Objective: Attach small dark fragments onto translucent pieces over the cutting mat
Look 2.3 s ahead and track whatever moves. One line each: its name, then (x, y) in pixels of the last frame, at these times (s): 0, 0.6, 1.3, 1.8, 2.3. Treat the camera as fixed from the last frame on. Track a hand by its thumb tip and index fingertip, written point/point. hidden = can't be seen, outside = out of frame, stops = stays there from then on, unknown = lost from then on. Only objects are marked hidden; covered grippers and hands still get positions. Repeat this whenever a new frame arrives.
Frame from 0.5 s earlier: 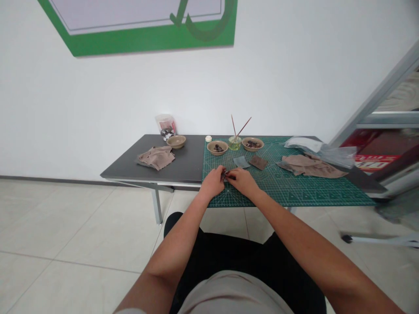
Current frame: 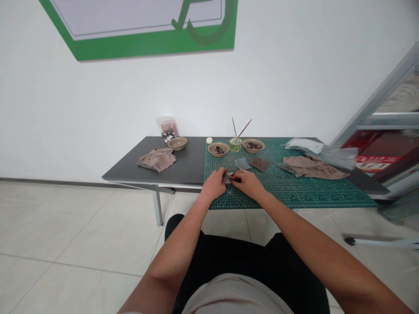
small gray translucent piece: (227, 178) (225, 177) (228, 178) (213, 160) (226, 162)
small dark fragment: (232, 178) (229, 177) (231, 176) (239, 169) (236, 171)
left hand: (223, 181)/(228, 173) (222, 181)/(228, 172) (225, 180)/(230, 174) (210, 166)/(215, 162) (220, 174)/(228, 165)
right hand: (230, 182)/(229, 182) (228, 180)/(227, 181) (230, 179)/(230, 179) (236, 170)/(238, 170) (232, 173)/(234, 171)

